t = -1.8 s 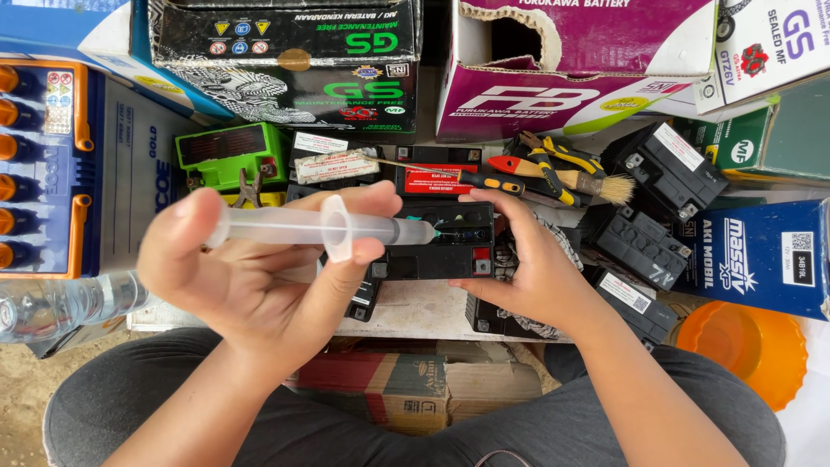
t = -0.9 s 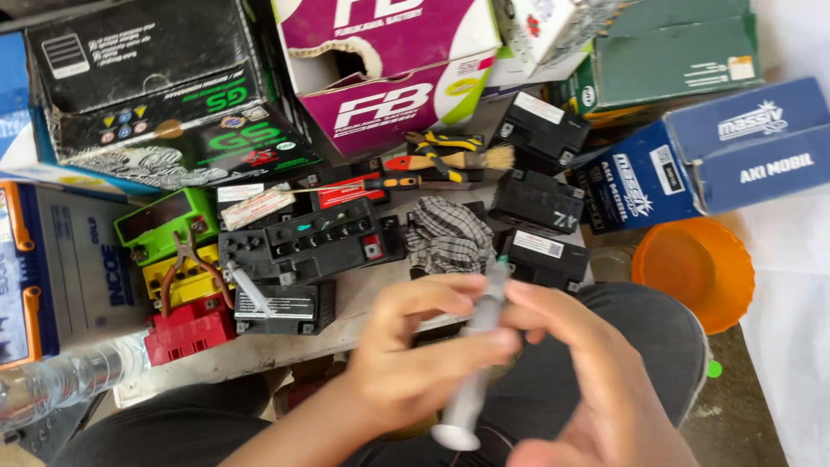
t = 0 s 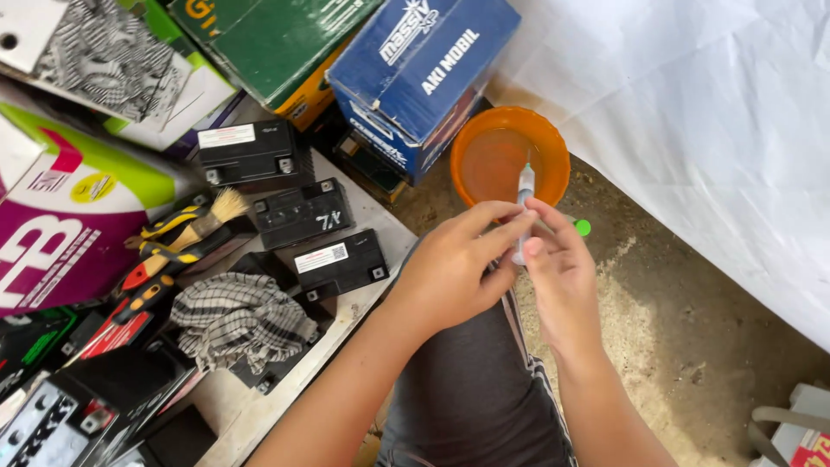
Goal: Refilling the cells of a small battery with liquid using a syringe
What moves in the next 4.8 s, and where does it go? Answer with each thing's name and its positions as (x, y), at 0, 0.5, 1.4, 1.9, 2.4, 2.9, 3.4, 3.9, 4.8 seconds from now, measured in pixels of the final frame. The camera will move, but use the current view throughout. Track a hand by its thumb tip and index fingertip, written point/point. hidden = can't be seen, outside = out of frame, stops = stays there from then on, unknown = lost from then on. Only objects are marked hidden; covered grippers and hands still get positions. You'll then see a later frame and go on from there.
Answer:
clear plastic syringe with needle: (524, 208) (516, 203) (502, 204) (500, 205) (499, 204) (499, 205) (498, 202) (505, 196) (98, 342)
left hand: (511, 252)/(534, 219) (491, 237)/(518, 194) (474, 230)/(488, 204) (473, 228)/(489, 205) (465, 228)/(493, 204) (462, 228)/(494, 205) (463, 229)/(495, 206) (468, 234)/(480, 212) outside
right hand: (532, 242)/(532, 201) (501, 230)/(518, 188) (490, 220)/(496, 200) (488, 219)/(493, 202) (485, 221)/(489, 206) (486, 219)/(489, 206) (486, 219)/(488, 207) (496, 216)/(510, 192) (86, 335)/(91, 296)

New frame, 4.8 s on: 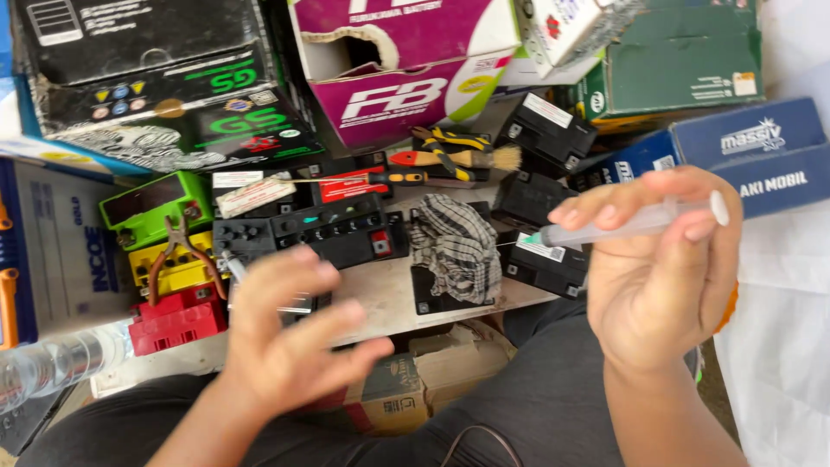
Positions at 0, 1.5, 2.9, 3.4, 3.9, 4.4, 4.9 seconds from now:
clear plastic syringe with needle: (629, 222) (388, 152) (355, 123) (365, 134) (349, 126) (336, 142) (349, 141)
left hand: (388, 348)/(359, 310) (327, 286)/(294, 208) (326, 284)/(291, 208) (325, 288)/(292, 211) (323, 289)/(294, 211) (325, 281)/(289, 207) (328, 283)/(297, 207)
right hand: (700, 223)/(658, 191) (402, 135)/(406, 110) (367, 102)/(354, 109) (388, 109)/(366, 138) (368, 101)/(352, 114) (346, 115)/(347, 110) (359, 115)/(353, 134)

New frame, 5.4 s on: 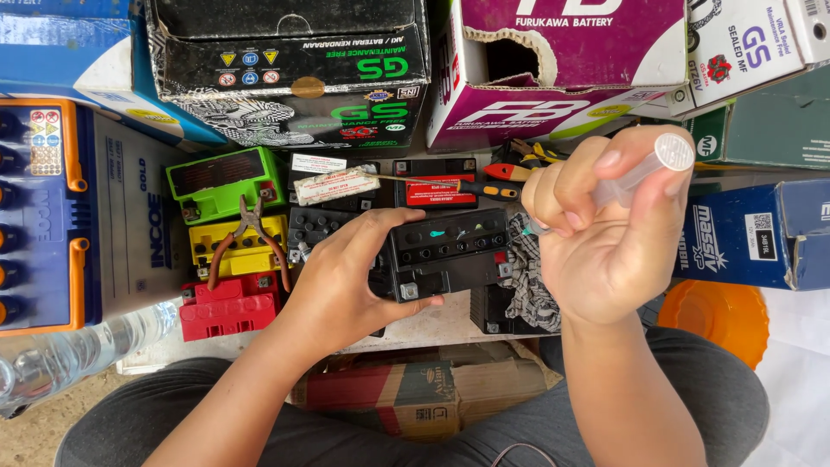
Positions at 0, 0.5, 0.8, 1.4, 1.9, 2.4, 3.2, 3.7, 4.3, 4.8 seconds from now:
clear plastic syringe with needle: (620, 188) (617, 187) (623, 193) (622, 190) (630, 181) (635, 191) (761, 221) (826, 393) outside outside
small black battery with open cells: (449, 250) (449, 251) (448, 251) (448, 251) (448, 251) (449, 251) (438, 248) (425, 232) stops
left hand: (440, 301)/(419, 216) (439, 301)/(418, 215) (438, 300)/(418, 215) (438, 301)/(416, 215) (438, 301)/(416, 215) (436, 302)/(417, 215) (433, 300)/(412, 215) (475, 340)/(448, 262) outside/(807, 462) (763, 465)/(785, 455)
right hand: (668, 175)/(604, 176) (682, 180)/(611, 176) (669, 179)/(600, 193) (675, 173)/(591, 192) (694, 171)/(594, 191) (699, 186)/(596, 200) outside/(801, 230) outside/(783, 385) outside/(813, 396) outside

